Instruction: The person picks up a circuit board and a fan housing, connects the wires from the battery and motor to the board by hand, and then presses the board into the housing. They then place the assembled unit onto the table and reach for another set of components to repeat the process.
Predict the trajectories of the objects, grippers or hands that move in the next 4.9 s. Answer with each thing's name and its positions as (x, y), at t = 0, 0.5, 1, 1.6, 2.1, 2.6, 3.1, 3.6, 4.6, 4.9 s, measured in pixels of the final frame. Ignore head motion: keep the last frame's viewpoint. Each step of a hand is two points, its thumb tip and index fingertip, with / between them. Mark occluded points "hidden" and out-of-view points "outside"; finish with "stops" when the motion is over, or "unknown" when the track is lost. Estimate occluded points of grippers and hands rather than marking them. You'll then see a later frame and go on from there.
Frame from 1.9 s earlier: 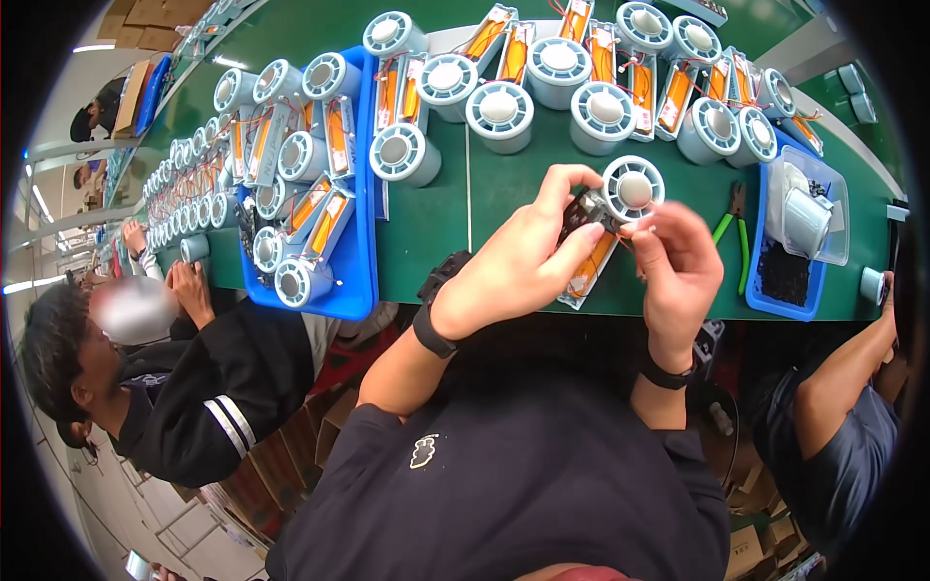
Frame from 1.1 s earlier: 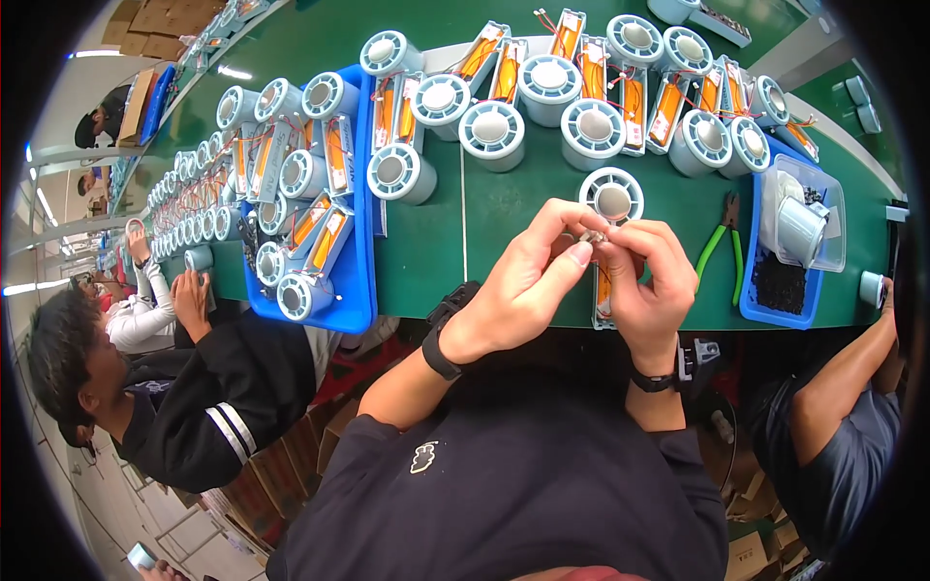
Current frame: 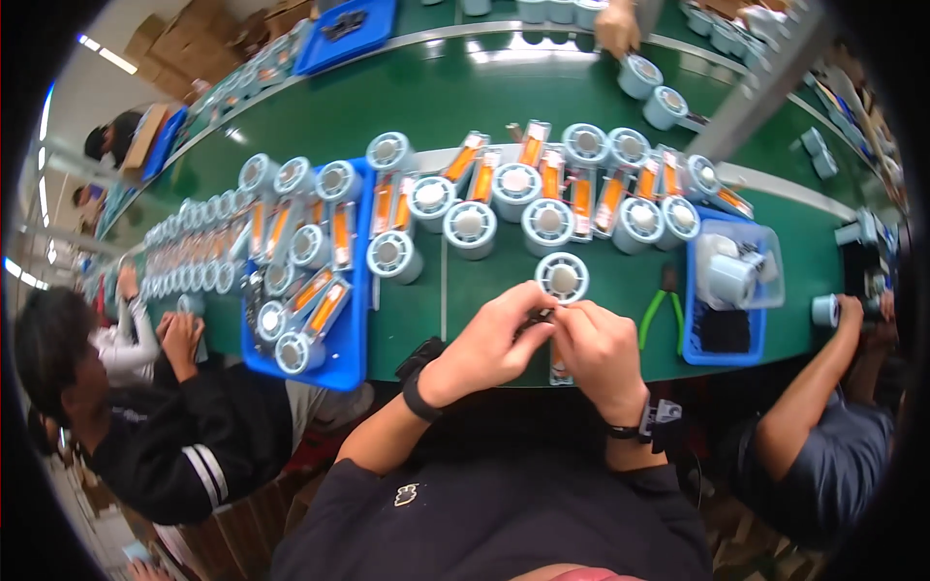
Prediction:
black circuit board: (539, 315) (539, 319) (536, 327) (541, 331) (540, 316) (543, 322) (546, 324) (539, 329) (528, 301) (548, 335)
left hand: (551, 328)/(559, 308) (547, 326)/(552, 304) (553, 330)/(554, 309) (555, 340)/(561, 328) (541, 332)/(554, 296) (545, 338)/(557, 304) (544, 337)/(560, 302) (549, 344)/(567, 307) (530, 315)/(538, 281) (530, 342)/(551, 314)
right hand: (562, 322)/(565, 312) (559, 319)/(562, 312) (560, 317)/(563, 310) (565, 327)/(581, 302) (573, 319)/(576, 302) (564, 321)/(559, 308) (568, 325)/(561, 312) (574, 321)/(569, 311) (556, 336)/(553, 318) (566, 334)/(567, 316)

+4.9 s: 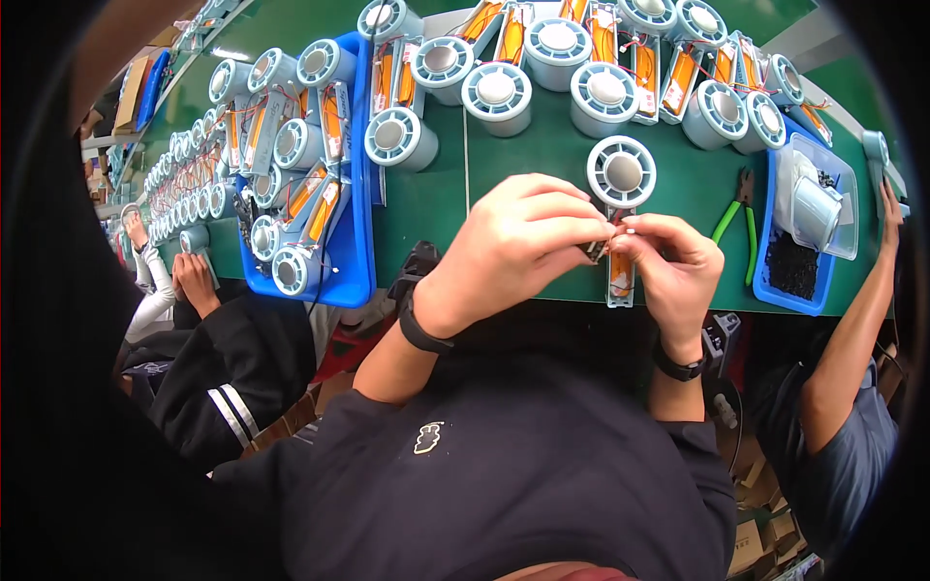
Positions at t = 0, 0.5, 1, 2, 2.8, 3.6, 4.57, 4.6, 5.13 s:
light blue fan housing: (620, 186) (642, 167) (636, 169) (631, 198) (609, 217) (617, 205) (609, 198) (613, 197) (623, 207)
black circuit board: (599, 240) (588, 176) (577, 168) (569, 174) (606, 224) (684, 216) (665, 230) (667, 229) (645, 223)
left hand: (576, 245)/(604, 214) (599, 263)/(620, 230) (593, 251)/(610, 233) (578, 241)/(597, 229) (603, 236)/(623, 200) (648, 227)/(645, 221) (620, 221)/(617, 207) (621, 219)/(618, 206) (615, 223)/(615, 218)
right hand: (620, 239)/(622, 216) (628, 242)/(619, 224) (615, 249)/(607, 231) (608, 244)/(601, 230) (652, 272)/(642, 258) (680, 224)/(682, 210) (659, 233)/(666, 201) (660, 233)/(667, 199) (660, 238)/(658, 209)

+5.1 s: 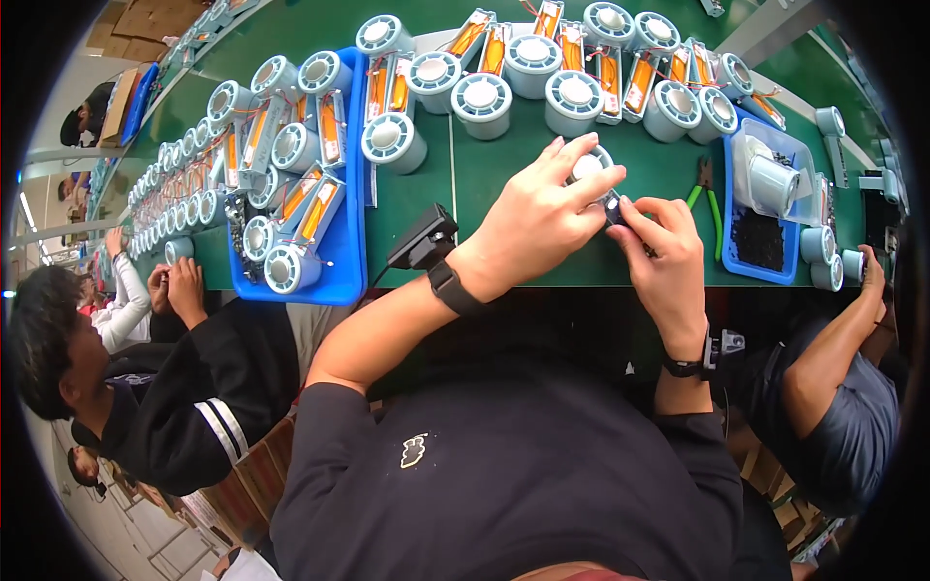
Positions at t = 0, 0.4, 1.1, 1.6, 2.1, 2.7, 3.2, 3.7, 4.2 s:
light blue fan housing: (599, 180) (608, 183) outside stops
black circuit board: (618, 212) (608, 215) outside stops
light blue fan housing: (228, 106) (228, 106) (227, 117) (227, 123) (568, 191) (581, 193) (581, 193) (581, 193) (570, 182)
black circuit board: hidden hidden hidden hidden hidden hidden (241, 242) (502, 226) (549, 210)
left hand: (591, 214)/(590, 208) (575, 206)/(575, 202) (364, 23)/(364, 3) (234, 108)/(227, 86) (574, 204)/(577, 146) (262, 248)/(249, 242) (234, 224)/(224, 220) (483, 242)/(483, 217) (537, 228)/(550, 200)
right hand: (632, 228)/(628, 201) (629, 233)/(618, 205) (630, 232)/(626, 223) (633, 232)/(628, 224) (635, 229)/(629, 218) (647, 233)/(641, 222) (647, 230)/(643, 219) (628, 240)/(624, 223) (563, 227)/(567, 202)

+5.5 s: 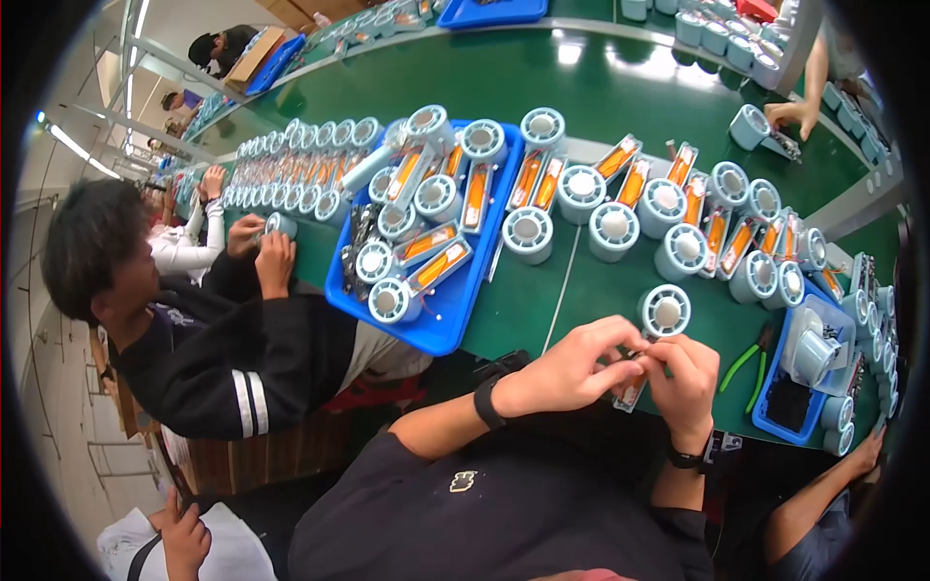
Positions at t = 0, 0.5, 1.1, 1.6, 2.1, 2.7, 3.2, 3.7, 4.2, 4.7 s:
light blue fan housing: (661, 321) (658, 323) (655, 319) (660, 317) (658, 322) (676, 302) (692, 304) (661, 314) stops
black circuit board: (622, 353) (621, 348) (614, 346) (623, 346) (632, 356) (647, 327) (671, 345) (612, 314) (610, 310) (629, 355)
left hand: (633, 368)/(641, 351) (634, 360)/(637, 343) (624, 365)/(638, 332) (625, 366)/(643, 331) (633, 365)/(649, 339) (658, 349)/(667, 324) (666, 348)/(674, 337) (630, 327)/(635, 299) (623, 321)/(627, 290) (626, 364)/(647, 344)
right hand: (640, 353)/(652, 352) (626, 369)/(639, 366) (656, 343)/(675, 321) (652, 338)/(651, 335) (649, 350)/(647, 338) (672, 330)/(673, 313) (689, 330)/(687, 311) (634, 348)/(661, 329) (629, 342)/(636, 335) (652, 352)/(658, 348)

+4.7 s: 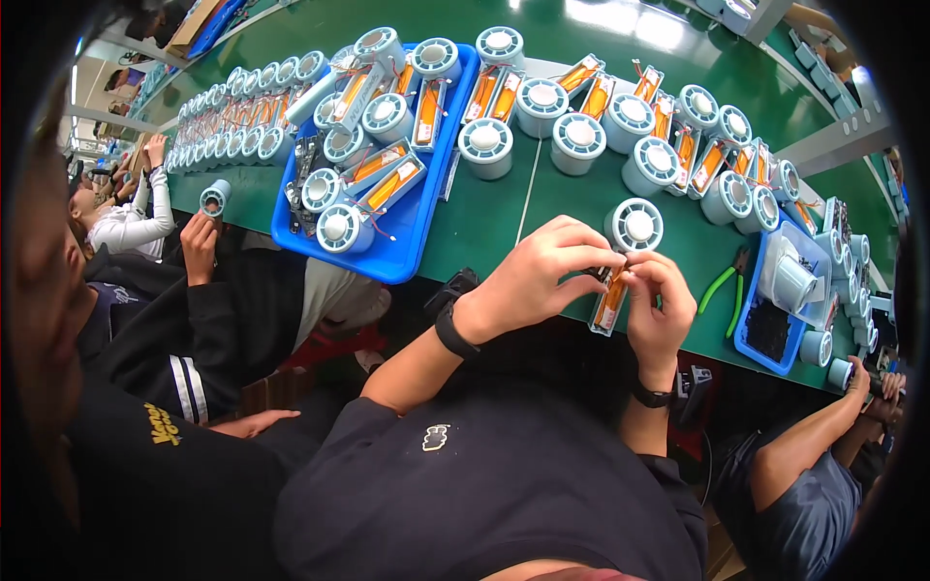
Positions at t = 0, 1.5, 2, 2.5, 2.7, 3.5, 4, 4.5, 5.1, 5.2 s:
light blue fan housing: (632, 238) (642, 239) (651, 251) (646, 245) (642, 247) (632, 249) (677, 19) (623, 10) stops
black circuit board: (602, 272) (643, 300) (678, 281) (670, 290) (668, 294) (658, 291) (733, 47) (663, 14) stops
light blue fan housing: (373, 58) (373, 58) (373, 58) (373, 58) (373, 58) (373, 58) (373, 58) (393, 32) (515, 111) (599, 197)
left hand: (599, 282)/(621, 259) (620, 302)/(622, 271) (630, 283)/(640, 274) (634, 272)/(634, 259) (621, 271)/(623, 256) (627, 271)/(632, 264) (625, 43)/(623, 41) (454, 31)/(438, 14) (530, 131)/(535, 60) (608, 218)/(620, 148)
right hand: (625, 271)/(632, 266) (629, 304)/(643, 303) (664, 286)/(671, 276) (655, 289)/(655, 259) (655, 293)/(659, 264) (660, 296)/(655, 271) (693, 294)/(681, 268) (674, 291)/(668, 279) stops

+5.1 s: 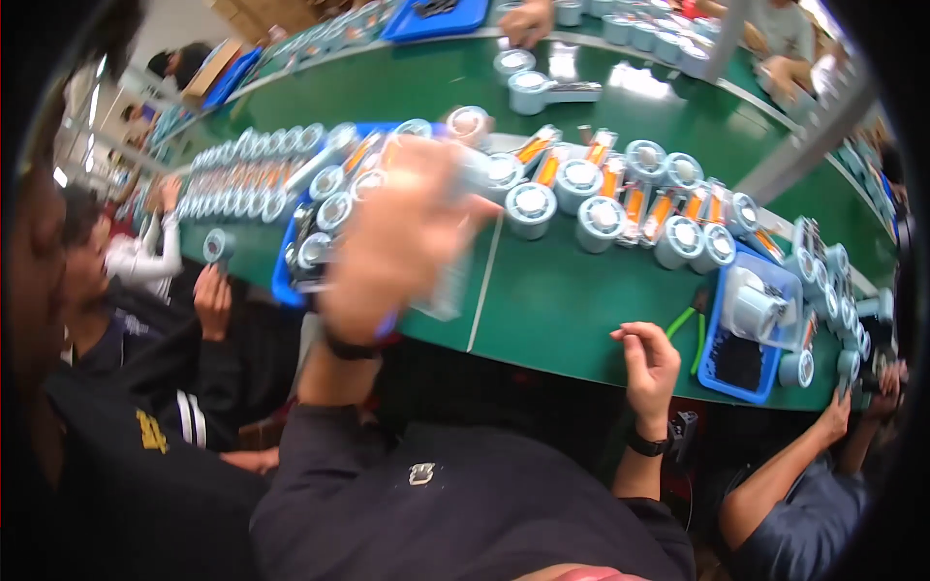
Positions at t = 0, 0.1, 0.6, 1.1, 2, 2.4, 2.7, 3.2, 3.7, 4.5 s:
light blue fan housing: (458, 189) (544, 255) (564, 269) (564, 269) (566, 274) (553, 270) stops
black circuit board: hidden hidden (285, 233) (294, 227) (493, 282) (515, 295) (501, 286) (493, 276) (497, 294) (541, 324)
left hand: (475, 204)/(473, 144) (555, 273)/(560, 210) (293, 217)/(284, 220) (301, 237)/(299, 226) (508, 298)/(501, 260) (528, 307)/(523, 279) (525, 295)/(521, 286) (512, 279)/(507, 277) (488, 262)/(522, 253) (540, 327)/(554, 315)
right hand: (626, 338)/(620, 330) (630, 337)/(623, 330) (642, 336)/(635, 328) (640, 339)/(633, 330) (560, 302)/(570, 262) (574, 303)/(582, 282) (574, 299)/(575, 290) (571, 311)/(572, 303) (567, 297)/(572, 286) (580, 295)/(577, 292)

